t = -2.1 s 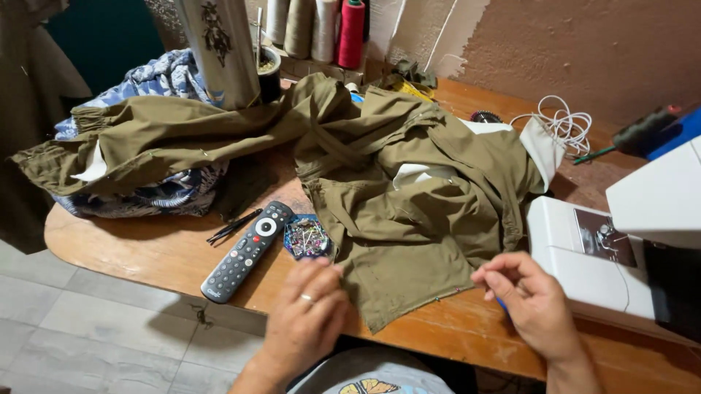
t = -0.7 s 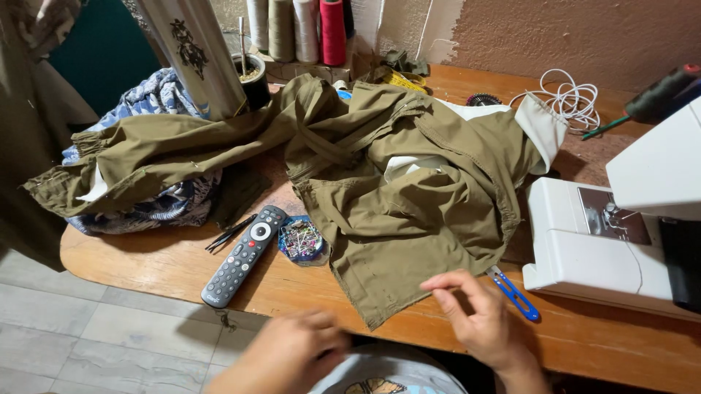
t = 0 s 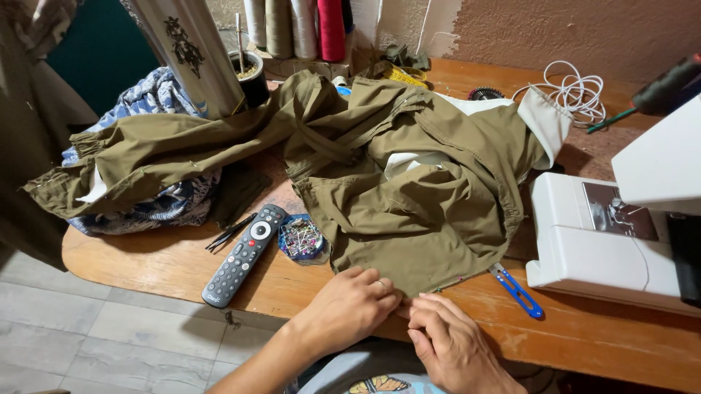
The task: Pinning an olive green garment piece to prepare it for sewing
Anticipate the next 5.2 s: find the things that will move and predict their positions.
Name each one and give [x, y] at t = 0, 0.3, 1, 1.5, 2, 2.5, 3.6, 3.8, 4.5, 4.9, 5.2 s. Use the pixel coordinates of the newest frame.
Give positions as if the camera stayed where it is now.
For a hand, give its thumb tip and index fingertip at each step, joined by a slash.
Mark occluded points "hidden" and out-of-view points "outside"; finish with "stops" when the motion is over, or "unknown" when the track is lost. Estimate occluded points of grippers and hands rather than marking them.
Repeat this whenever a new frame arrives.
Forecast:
left hand: [395, 307]/[388, 304] [392, 296]/[385, 293] [383, 295]/[368, 288] [389, 287]/[370, 277] [324, 281]/[330, 278] [342, 275]/[338, 264] [380, 288]/[381, 279] [396, 300]/[387, 265] [400, 276]/[391, 256] [401, 273]/[400, 268] [398, 270]/[400, 270]
right hand: [414, 330]/[413, 323] [414, 331]/[413, 322] [413, 332]/[409, 322] [416, 331]/[410, 323] [442, 312]/[439, 309] [432, 299]/[429, 290] [416, 266]/[416, 265] [428, 262]/[422, 260] [441, 261]/[432, 252] [441, 263]/[431, 256] [440, 264]/[427, 256]

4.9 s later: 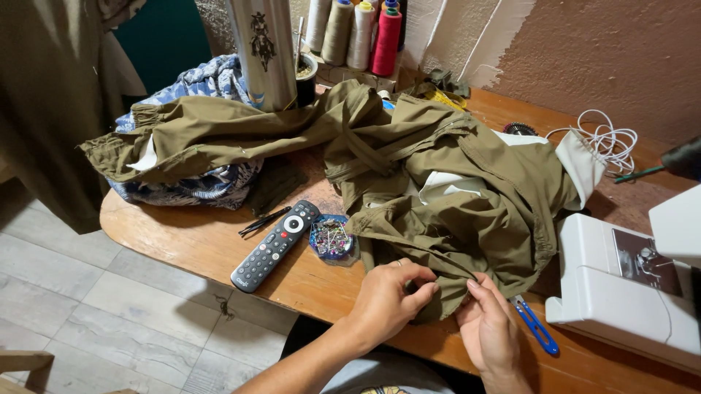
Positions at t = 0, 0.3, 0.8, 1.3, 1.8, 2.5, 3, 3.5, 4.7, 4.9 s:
left hand: [436, 286]/[434, 282] [433, 283]/[434, 283] [428, 281]/[428, 280] [433, 285]/[434, 280] [426, 276]/[426, 274] [426, 281]/[427, 286] [424, 281]/[425, 287] [425, 285]/[426, 292] [417, 280]/[417, 282] [424, 289]/[426, 284]
right hand: [471, 283]/[461, 275] [471, 284]/[458, 274] [472, 284]/[459, 277] [466, 285]/[453, 275] [464, 287]/[453, 284] [461, 283]/[451, 278] [443, 285]/[440, 270] [443, 286]/[445, 269] [446, 283]/[438, 274] [445, 284]/[437, 276]

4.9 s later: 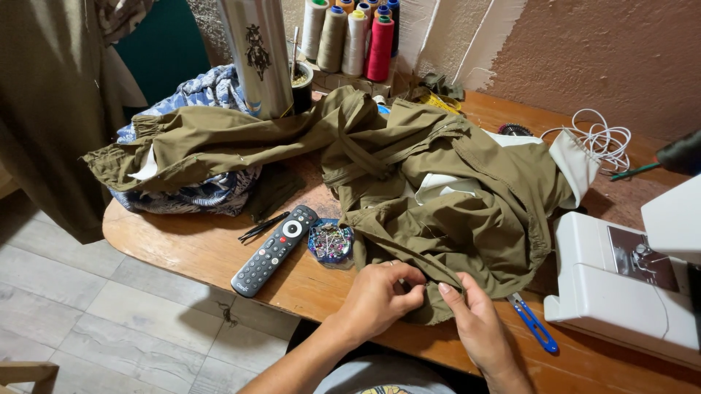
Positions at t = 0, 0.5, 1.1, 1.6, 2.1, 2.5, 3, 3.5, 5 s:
blue thread snips: [533, 322] [533, 322] [533, 322] [533, 322] [531, 322] [526, 351] [436, 336] [436, 323] [433, 322]
right hand: [441, 284]/[434, 277] [440, 284]/[433, 280] [440, 287]/[430, 277] [494, 329]/[495, 328] [534, 326]/[534, 309] [530, 344]/[526, 333] [443, 325]/[416, 332] [438, 302]/[424, 312] [431, 302]/[423, 313]

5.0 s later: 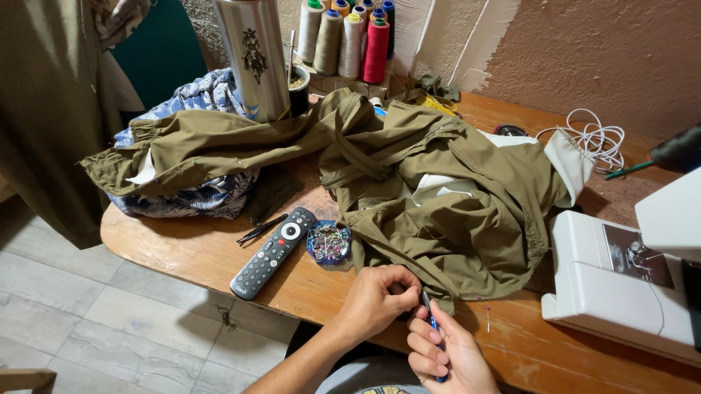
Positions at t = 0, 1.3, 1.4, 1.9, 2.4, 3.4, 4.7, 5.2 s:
blue thread snips: [433, 322] [431, 320] [431, 320] [475, 328] [465, 304] [466, 306] [431, 322] [431, 322]
right hand: [431, 302]/[423, 314] [428, 301]/[421, 313] [428, 300]/[421, 313] [451, 323]/[452, 314] [441, 298]/[440, 303] [442, 298]/[445, 310] [430, 302]/[417, 318] [429, 300]/[416, 317]

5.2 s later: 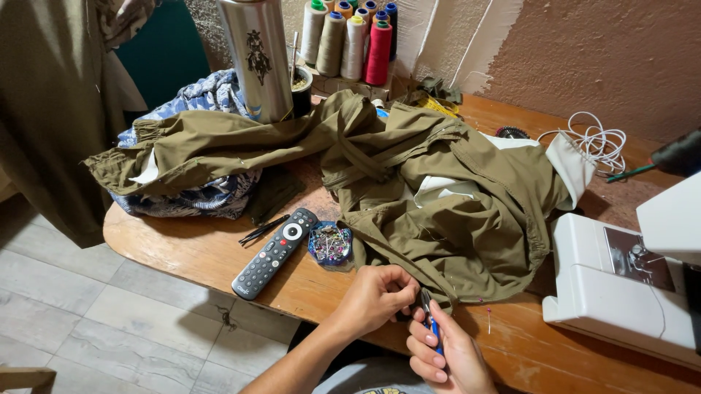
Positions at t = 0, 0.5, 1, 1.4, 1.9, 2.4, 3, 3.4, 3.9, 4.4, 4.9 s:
blue thread snips: [433, 323] [432, 322] [431, 322] [430, 322] [432, 329] [475, 311] stops
left hand: [417, 287]/[417, 296] [418, 287]/[416, 296] [417, 287]/[417, 296] [416, 287]/[416, 297] [415, 287]/[415, 294] [416, 288]/[414, 294] [414, 281]/[413, 288] [419, 294]/[419, 295] [415, 290]/[415, 295] [421, 296]/[421, 297] [395, 299]/[396, 302]
right hand: [431, 301]/[418, 318] [430, 300]/[418, 316] [430, 301]/[417, 315] [430, 303]/[416, 316] [430, 306]/[417, 324] [443, 305]/[460, 305] [453, 306]/[467, 303] [449, 306]/[463, 304] stops

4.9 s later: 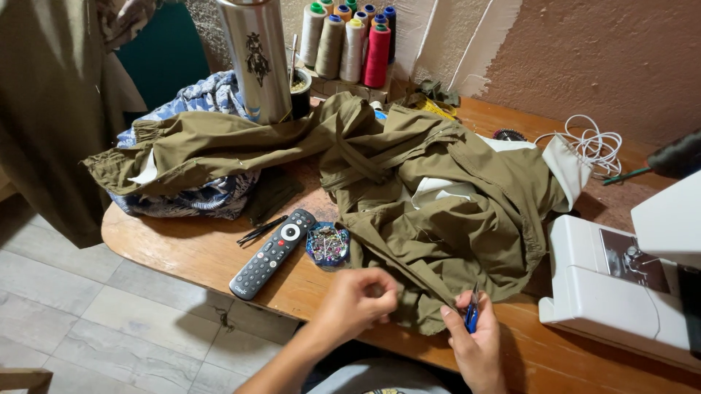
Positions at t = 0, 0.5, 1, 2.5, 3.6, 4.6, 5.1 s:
blue thread snips: [472, 312] [464, 318] [465, 324] [446, 325] [421, 248] [408, 268] [410, 273]
dark gray remote control: [272, 254] [272, 254] [272, 254] [279, 231] [298, 217] stops
left hand: [394, 299]/[395, 303] [254, 374]/[244, 359] [387, 299]/[384, 292] [333, 214]/[344, 202] [390, 323]/[364, 317] [401, 330]/[368, 259] [400, 330]/[369, 260]
right hand: [446, 310]/[460, 307] [436, 315]/[451, 310] [434, 318]/[447, 315] [426, 329]/[433, 315] [414, 252]/[408, 234] [392, 276]/[393, 277] [397, 285]/[398, 287]

